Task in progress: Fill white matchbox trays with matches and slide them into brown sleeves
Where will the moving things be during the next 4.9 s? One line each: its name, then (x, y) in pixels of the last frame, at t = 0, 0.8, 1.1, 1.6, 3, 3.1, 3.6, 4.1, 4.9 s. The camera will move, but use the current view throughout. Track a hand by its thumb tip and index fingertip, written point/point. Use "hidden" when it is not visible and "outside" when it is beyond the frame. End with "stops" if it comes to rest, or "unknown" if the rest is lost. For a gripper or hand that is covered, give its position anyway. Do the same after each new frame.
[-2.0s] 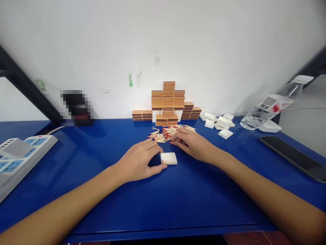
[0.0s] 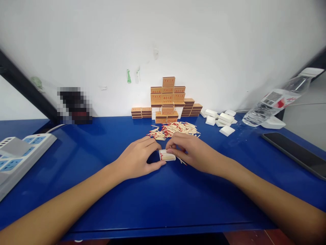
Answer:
white matchbox tray: (167, 155) (166, 152) (165, 150) (165, 151) (167, 155) (167, 155) (165, 150) (159, 137) (172, 167)
left hand: (165, 161)/(160, 153) (163, 159)/(159, 150) (163, 156)/(158, 149) (163, 157)/(158, 149) (165, 161)/(161, 153) (165, 161)/(162, 153) (164, 156)/(160, 149) (158, 144)/(152, 138) (168, 173)/(164, 164)
right hand: (169, 150)/(170, 153) (175, 147)/(176, 150) (183, 156)/(178, 162) (179, 153)/(181, 155) (172, 146)/(168, 145) (173, 145)/(166, 145) (167, 148)/(168, 149) (177, 150)/(179, 151) (162, 140)/(163, 139)

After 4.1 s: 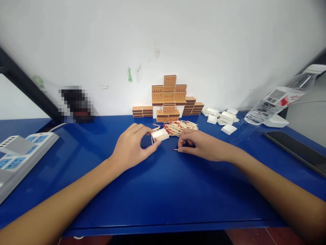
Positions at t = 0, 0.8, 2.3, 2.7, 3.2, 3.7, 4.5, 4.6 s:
white matchbox tray: (160, 135) (173, 165) (166, 153) (169, 156) (167, 154) (168, 154) (168, 155) (170, 164)
left hand: (159, 142)/(154, 136) (169, 171)/(166, 162) (165, 160)/(160, 153) (165, 161)/(161, 153) (166, 160)/(160, 153) (166, 160)/(160, 153) (166, 163)/(161, 154) (167, 170)/(164, 160)
right hand: (178, 149)/(181, 149) (163, 139)/(164, 138) (172, 153)/(172, 157) (173, 145)/(168, 147) (170, 149)/(167, 152) (170, 151)/(170, 154) (172, 143)/(172, 146) (173, 139)/(171, 141)

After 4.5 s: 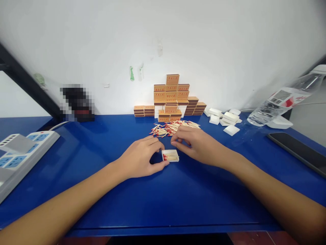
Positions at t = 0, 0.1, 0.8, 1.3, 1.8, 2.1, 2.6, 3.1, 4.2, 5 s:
white matchbox tray: (171, 156) (173, 164) (169, 151) (170, 154) (169, 153) (170, 154) (170, 154) (170, 152) (172, 151) (169, 150)
left hand: (168, 163)/(163, 155) (169, 170)/(166, 160) (167, 159)/(160, 152) (167, 160)/(161, 152) (167, 159)/(160, 152) (167, 160)/(161, 152) (167, 161)/(162, 153) (167, 158)/(161, 151) (167, 156)/(161, 148) (164, 154)/(158, 146)
right hand: (174, 143)/(174, 147) (176, 139)/(174, 141) (171, 139)/(173, 143) (182, 140)/(182, 141) (175, 152)/(175, 154) (175, 154)/(177, 156) (175, 155)/(177, 157) (193, 134)/(197, 137) (183, 131)/(185, 135) (197, 142)/(198, 143)

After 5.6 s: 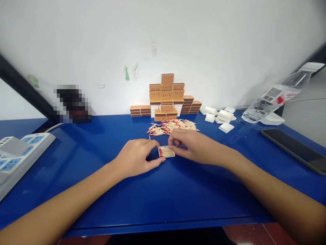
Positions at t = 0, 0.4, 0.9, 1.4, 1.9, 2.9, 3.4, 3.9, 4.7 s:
red-tipped wooden match: hidden hidden hidden hidden (200, 144) (195, 137) (196, 137) (193, 138) hidden
right hand: (172, 147)/(174, 149) (174, 152)/(179, 150) (173, 151)/(179, 152) (171, 153)/(173, 157) (203, 140)/(203, 137) (200, 133)/(198, 133) (203, 136)/(204, 138) (196, 139)/(198, 140) (187, 128)/(189, 130)

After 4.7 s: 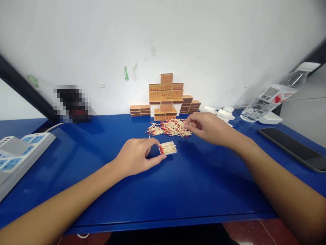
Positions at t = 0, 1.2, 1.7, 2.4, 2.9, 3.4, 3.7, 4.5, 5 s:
right hand: (186, 127)/(188, 130) (168, 143)/(171, 144) (170, 148)/(172, 151) (168, 152)/(169, 153) (169, 152)/(170, 154) (174, 131)/(176, 132) (170, 135)/(175, 135) (179, 133)/(181, 136) (177, 135)/(180, 137)

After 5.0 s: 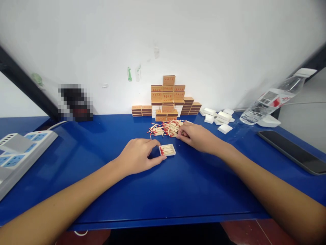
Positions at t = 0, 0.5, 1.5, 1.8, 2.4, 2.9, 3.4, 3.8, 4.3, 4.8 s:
red-tipped wooden match: hidden hidden hidden hidden hidden hidden hidden hidden (185, 135) (166, 144)
right hand: (178, 136)/(181, 138) (178, 136)/(182, 139) (170, 140)/(169, 140) (168, 138)/(171, 141) (165, 138)/(166, 140) (178, 129)/(179, 133) (181, 136)/(186, 137) (183, 135)/(186, 135) (187, 134)/(189, 136) (172, 147)/(173, 150)

